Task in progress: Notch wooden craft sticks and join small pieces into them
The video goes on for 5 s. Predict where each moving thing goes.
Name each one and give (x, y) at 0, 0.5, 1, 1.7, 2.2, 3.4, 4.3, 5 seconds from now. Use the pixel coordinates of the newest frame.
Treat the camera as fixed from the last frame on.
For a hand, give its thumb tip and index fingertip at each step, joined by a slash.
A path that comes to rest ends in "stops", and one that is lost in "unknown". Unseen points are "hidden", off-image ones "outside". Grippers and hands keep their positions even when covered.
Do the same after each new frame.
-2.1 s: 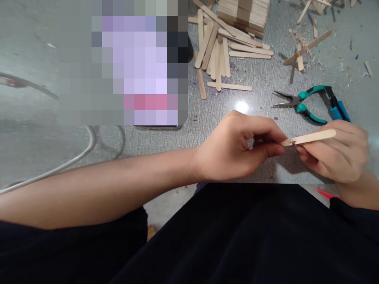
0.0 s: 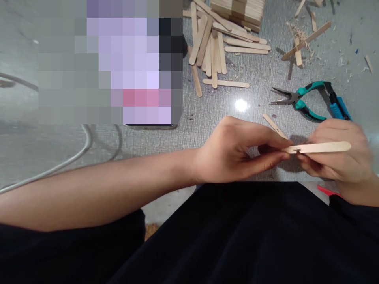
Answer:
notched wooden craft stick: (314, 148) (315, 154) (314, 157) (305, 155) (300, 157) (298, 157) (298, 144) (297, 150)
left hand: (289, 161)/(294, 160) (286, 162)/(296, 162) (284, 161)/(297, 164) (285, 160)/(298, 159) (290, 161)/(293, 162) (289, 160)/(290, 164) (291, 152)/(284, 152) (295, 162)/(279, 160)
right hand: (286, 159)/(304, 162) (285, 163)/(300, 159) (297, 157)/(294, 156) (290, 160)/(295, 158) (291, 159)/(290, 160) (281, 162)/(287, 157) (287, 150)/(289, 152) (284, 153)/(289, 159)

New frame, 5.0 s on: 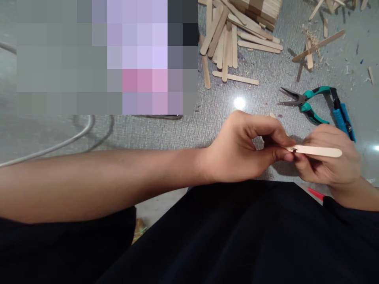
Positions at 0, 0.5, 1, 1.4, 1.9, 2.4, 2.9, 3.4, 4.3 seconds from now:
notched wooden craft stick: (308, 150) (308, 154) (299, 136) (300, 137) (290, 134) (294, 137) (297, 144) (299, 142) (295, 104)
small pink-handled knife: hidden hidden hidden (305, 144) (298, 137) (296, 138) (297, 143) (298, 147) (299, 143)
left hand: (305, 161)/(289, 159) (295, 154)/(292, 163) (295, 144)/(289, 144) (292, 156)/(303, 129) (302, 154)/(301, 103) (316, 161)/(304, 102) (319, 172)/(317, 108) (305, 172)/(323, 107) (281, 127)/(305, 92)

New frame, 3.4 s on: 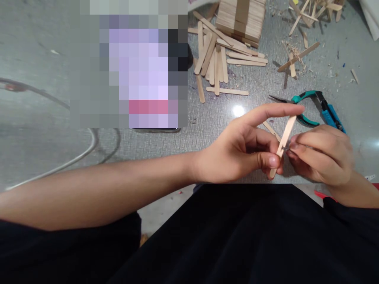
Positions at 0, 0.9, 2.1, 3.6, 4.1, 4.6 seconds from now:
notched wooden craft stick: (283, 144) (278, 110) hidden (289, 109) (289, 104) (288, 120)
teal-handled needle-nose pliers: (298, 105) (297, 107) (305, 115) (294, 130) stops
left hand: (290, 171)/(302, 111) (268, 132)/(284, 99) unknown
right hand: (285, 153)/(286, 158) (282, 125)/(290, 95) (293, 134)/(290, 103) (288, 143)/(281, 133) (295, 137)/(283, 132) (289, 139)/(282, 127)

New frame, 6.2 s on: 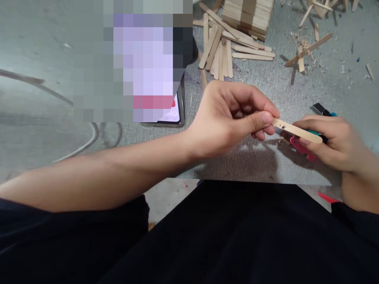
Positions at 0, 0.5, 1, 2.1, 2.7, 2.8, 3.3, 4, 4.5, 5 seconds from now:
notched wooden craft stick: (290, 129) (290, 123) (290, 121) (292, 106) (284, 97) (282, 98) (274, 102) (270, 104) (274, 99) (277, 97)
teal-handled needle-nose pliers: (307, 135) (306, 133) (308, 134) (320, 117) (316, 120) (314, 121) (311, 121) (306, 123) (329, 111) (302, 111)
left hand: (287, 119)/(276, 118) (290, 114)/(275, 115) (288, 116)/(270, 118) (288, 109)/(272, 110) (275, 104)/(276, 101) (274, 106)/(275, 103) (266, 109)/(272, 105) (265, 109)/(270, 109) (268, 103)/(269, 100) (268, 98)/(267, 96)
right hand: (298, 141)/(289, 136) (297, 137)/(290, 133) (294, 140)/(289, 135) (303, 120)/(305, 115) (298, 127)/(301, 114) (297, 128)/(303, 113) (297, 128)/(303, 106) (293, 127)/(301, 111) (309, 112)/(316, 102) (286, 118)/(294, 105)

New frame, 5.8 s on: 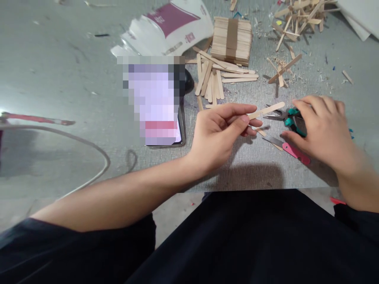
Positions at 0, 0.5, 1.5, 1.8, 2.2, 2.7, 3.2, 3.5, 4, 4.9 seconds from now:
notched wooden craft stick: (262, 112) (262, 110) (266, 145) (265, 143) (258, 142) (258, 144) (257, 142) (257, 142) (257, 144) (259, 149)
teal-handled needle-nose pliers: (291, 117) (314, 103) (292, 121) (290, 118) (291, 121) (299, 136) (295, 138) (295, 138) (295, 140) (306, 132)
left hand: (254, 117)/(256, 111) (260, 123)/(254, 122) (271, 154)/(264, 126) (268, 152)/(263, 123) (264, 149)/(254, 141) (261, 148)/(241, 153) (259, 145)/(244, 152) (258, 140)/(250, 149) (252, 138)/(253, 148) (272, 151)/(246, 150)
right hand: (285, 132)/(289, 111) (304, 110)/(300, 102) (277, 126)/(279, 122) (279, 124)/(282, 115) (279, 127)/(282, 116) (290, 142)/(290, 131) (287, 146)/(284, 133) (285, 144)/(285, 136) (286, 143)/(292, 139) (295, 132)/(297, 127)

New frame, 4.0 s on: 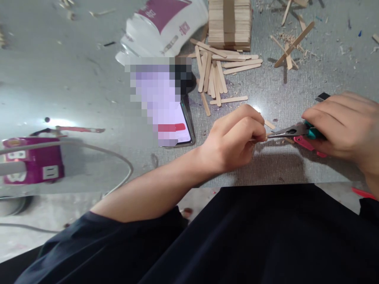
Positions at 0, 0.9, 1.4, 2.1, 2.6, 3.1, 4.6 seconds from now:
notched wooden craft stick: (264, 138) (266, 144) (263, 135) (259, 119) (260, 117) (262, 117) (279, 141)
teal-handled needle-nose pliers: (309, 131) (323, 122) (319, 116) (303, 108) stops
small pink-handled knife: (300, 141) (300, 141) (300, 141) (300, 141) (295, 136) (294, 137) (292, 134)
left hand: (258, 132)/(261, 142) (280, 147)/(252, 146) (276, 145)/(252, 136) (267, 118)/(259, 119) (264, 114)/(261, 112) (262, 111)/(261, 113) (283, 134)/(273, 133)
right hand: (298, 135)/(305, 130) (308, 122)/(311, 116) (313, 115)/(305, 106) (293, 117)/(299, 103) (296, 138)/(296, 135) (294, 140)/(295, 140) (292, 136)/(295, 141)

